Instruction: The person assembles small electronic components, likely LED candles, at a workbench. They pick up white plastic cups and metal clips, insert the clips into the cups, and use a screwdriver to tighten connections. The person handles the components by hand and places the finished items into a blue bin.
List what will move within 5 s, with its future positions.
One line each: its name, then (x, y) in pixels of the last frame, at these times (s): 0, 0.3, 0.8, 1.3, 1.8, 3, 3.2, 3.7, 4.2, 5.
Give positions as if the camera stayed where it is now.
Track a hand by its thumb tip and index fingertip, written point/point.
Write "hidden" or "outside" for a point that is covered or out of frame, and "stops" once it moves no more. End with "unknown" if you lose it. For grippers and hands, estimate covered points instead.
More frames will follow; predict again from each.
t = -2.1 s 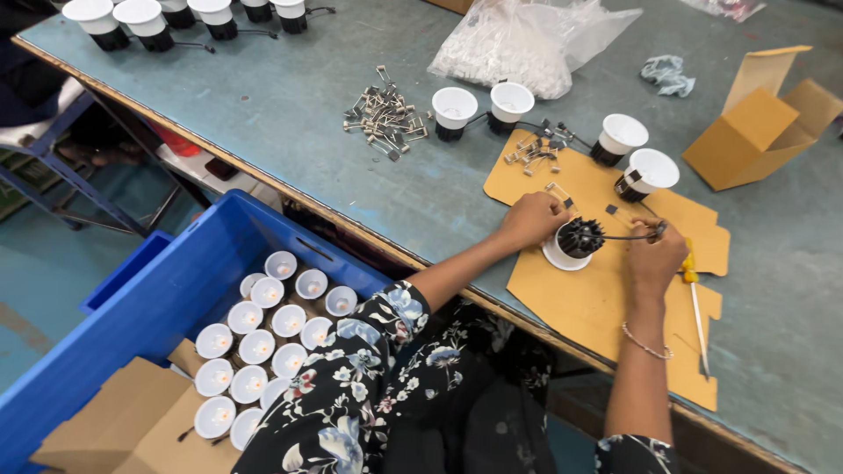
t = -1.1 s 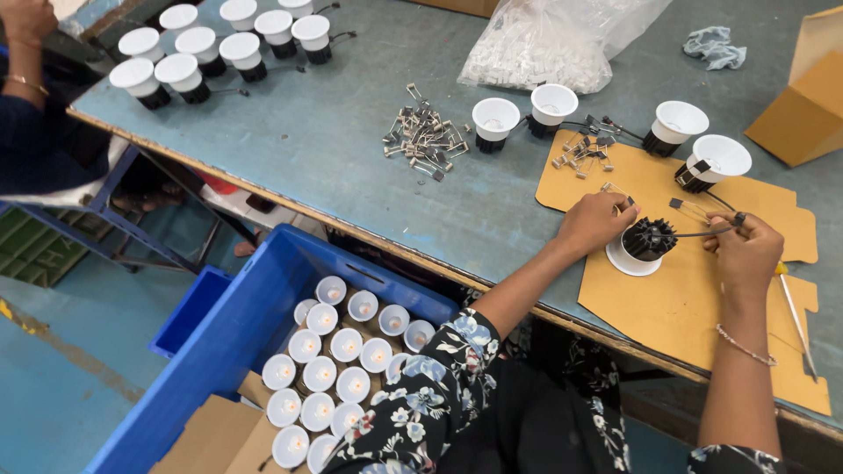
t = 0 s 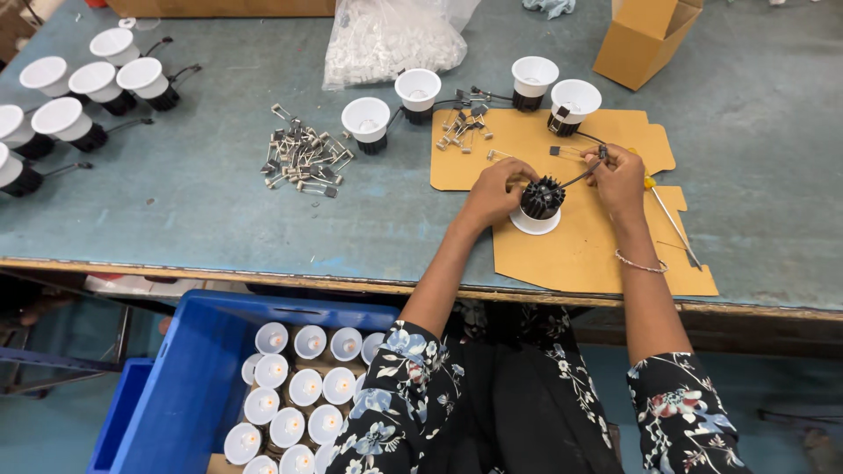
white downlight with black finned heat sink: (539, 204) (536, 209) (532, 208) (528, 211) (522, 216) stops
metal spring clip with black tip: (501, 157) (501, 157) (501, 157) (501, 157) (503, 173) (488, 173) (552, 182) stops
metal spring clip with black tip: hidden hidden hidden hidden hidden hidden hidden (433, 145) (443, 149) (386, 285)
left hand: (514, 190)/(533, 179) (519, 192)/(535, 184) (511, 199)/(531, 186) (510, 191)/(521, 187) (498, 182)/(508, 181) (498, 185)/(488, 163) (497, 174)/(475, 137) (440, 142)/(433, 140) (462, 149)/(455, 147) (409, 281)/(406, 283)
right hand: (587, 156)/(584, 155) (584, 157)/(580, 158) (579, 155)/(576, 155) (576, 161)/(575, 159) (580, 162)/(581, 160) (574, 170)/(572, 166) (573, 170)/(571, 166) (573, 168)/(571, 165) (622, 228)/(616, 223) (766, 251)/outside

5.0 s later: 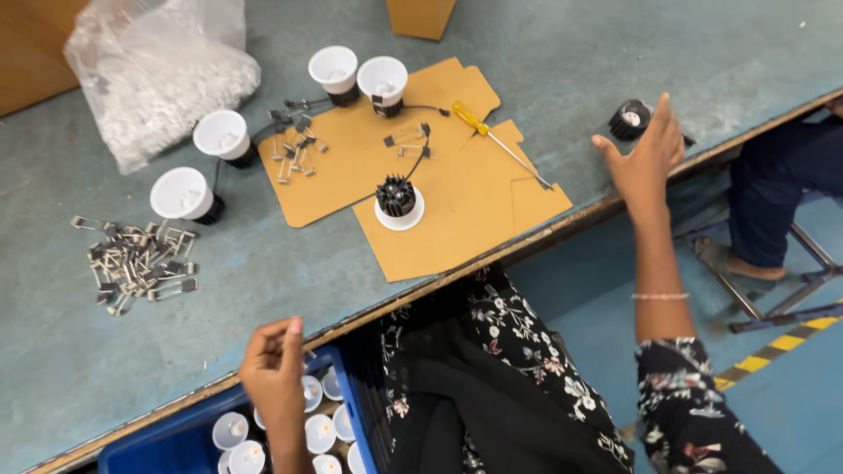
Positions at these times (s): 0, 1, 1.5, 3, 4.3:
metal spring clip with black tip: (277, 345) (64, 417) (83, 409) (425, 314) (479, 271)
black round LED module with cable: (630, 120) (82, 402) outside hidden hidden
left hand: (299, 328)/(298, 329) (64, 399)/(61, 402) (84, 393)/(81, 398) (423, 308)/(421, 306) (369, 226)/(407, 175)
right hand: (595, 140)/(660, 97) (131, 371)/(146, 323) outside (438, 316)/(428, 311) (482, 279)/(467, 278)

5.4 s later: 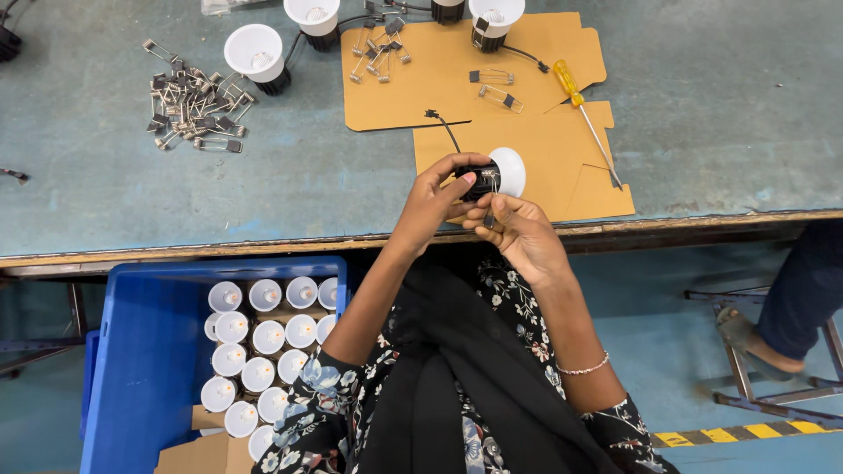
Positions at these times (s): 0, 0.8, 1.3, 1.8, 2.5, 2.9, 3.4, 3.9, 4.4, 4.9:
white downlight with black finned heat sink: (489, 178) (489, 183) (498, 183) (500, 255) (475, 313) (466, 304) (475, 318) (477, 314) (479, 325) (465, 318)
metal spring clip with black tip: (491, 198) (487, 200) (492, 199) (493, 277) hidden hidden hidden (484, 310) (477, 311) (470, 310)
left hand: (472, 177)/(485, 164) (476, 185)/(480, 180) (478, 192)/(483, 183) (482, 269)/(484, 258) (463, 313)/(465, 306) (457, 311)/(459, 305) (471, 309)/(473, 308) (476, 311)/(476, 306) (469, 315)/(468, 313) (464, 324)/(463, 314)
right hand: (502, 199)/(483, 205) (489, 211)/(479, 217) (497, 212)/(510, 191) (512, 285)/(506, 241) (477, 325)/(475, 302) (477, 314)/(475, 300) (483, 317)/(477, 300) (484, 319)/(475, 302) (480, 320)/(479, 315) (475, 328)/(470, 317)

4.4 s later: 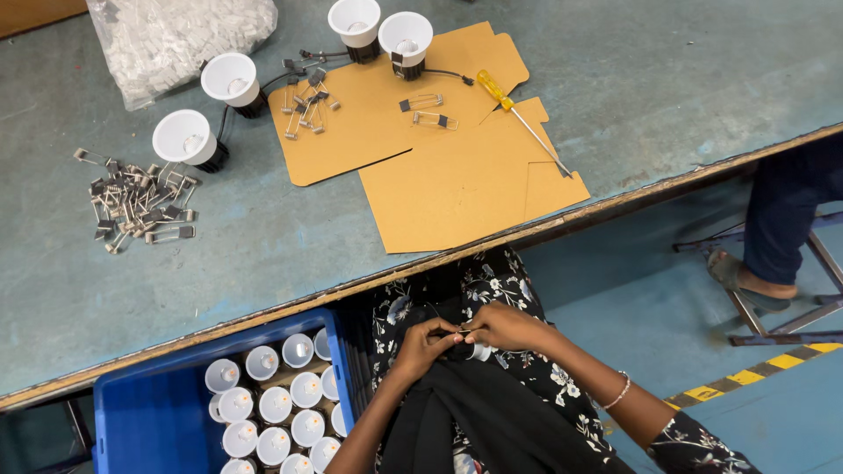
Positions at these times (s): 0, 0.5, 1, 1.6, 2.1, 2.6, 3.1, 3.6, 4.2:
white downlight with black finned heat sink: (472, 345) (456, 340) (456, 338) (454, 337) (457, 335) (465, 336) (459, 332) (458, 280) (423, 187)
metal spring clip with black tip: (465, 332) (458, 333) (451, 334) (448, 331) (449, 327) (452, 328) (465, 329) (467, 272) (425, 169)
left hand: (459, 338)/(458, 335) (456, 348)/(454, 337) (449, 342)/(444, 334) (447, 338)/(444, 332) (449, 334)/(448, 330) (449, 332)/(450, 328) (450, 334)/(453, 325) (454, 311)/(447, 261) (424, 194)/(416, 147)
right hand: (470, 341)/(468, 335) (468, 349)/(461, 339) (456, 339)/(448, 327) (456, 332)/(449, 323) (456, 330)/(451, 322) (461, 332)/(455, 325) (469, 344)/(463, 327) (476, 277)/(469, 260) (447, 126)/(448, 107)

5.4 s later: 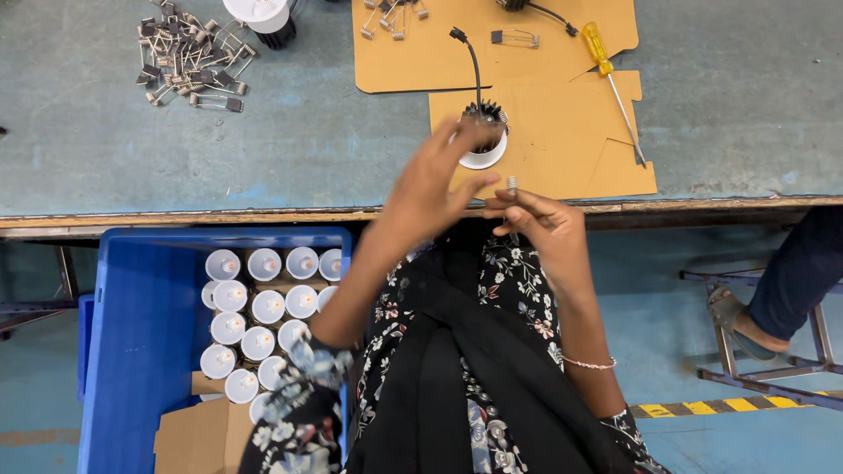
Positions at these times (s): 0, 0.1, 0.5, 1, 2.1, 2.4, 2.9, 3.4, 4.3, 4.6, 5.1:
white downlight with black finned heat sink: (481, 134) (481, 134) (506, 128) (501, 196) (478, 285) (478, 285) (480, 286) (471, 285) (464, 287) (462, 287) (470, 294)
metal spring clip with black tip: (512, 203) (526, 200) (545, 204) (552, 249) (476, 293) (478, 294) (479, 288) (470, 281) (460, 278) stops
left hand: (489, 179)/(496, 135) (472, 160)/(510, 93) (503, 138)/(531, 75) (490, 215)/(497, 172) (464, 282)/(472, 278) (468, 288)/(472, 282) (471, 291)/(473, 285) (464, 287)/(462, 275) (456, 288)/(456, 274) stops
right hand: (512, 209)/(500, 191) (530, 207)/(513, 197) (558, 211)/(539, 206) (561, 261)/(543, 259) (481, 302)/(470, 309) (481, 304)/(475, 310) (483, 295)/(480, 285) (474, 287)/(465, 274) (464, 285)/(463, 274) stops

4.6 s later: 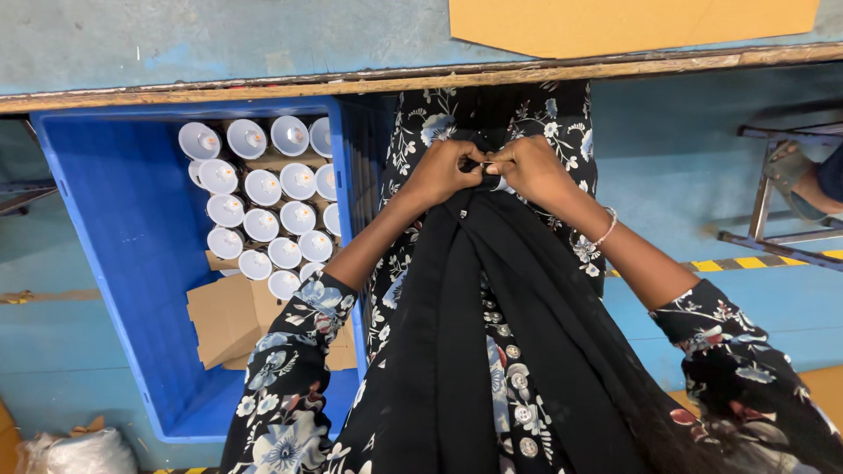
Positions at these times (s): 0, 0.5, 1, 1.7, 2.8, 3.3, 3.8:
white downlight with black finned heat sink: (487, 174) (497, 181) (502, 182) (496, 188) (606, 16) (606, 23) (563, 27)
metal spring clip with black tip: (485, 163) (486, 167) (488, 168) hidden (611, 50) (609, 56) (570, 55)
left hand: (480, 173)/(481, 159) (480, 169)/(485, 163) (483, 172)/(481, 166) (477, 175)/(477, 169) outside outside outside
right hand: (493, 167)/(491, 159) (494, 167)/(491, 159) (497, 172)/(491, 168) (496, 180)/(488, 170) (602, 61)/(610, 71) (613, 67)/(616, 71) (570, 66)/(577, 68)

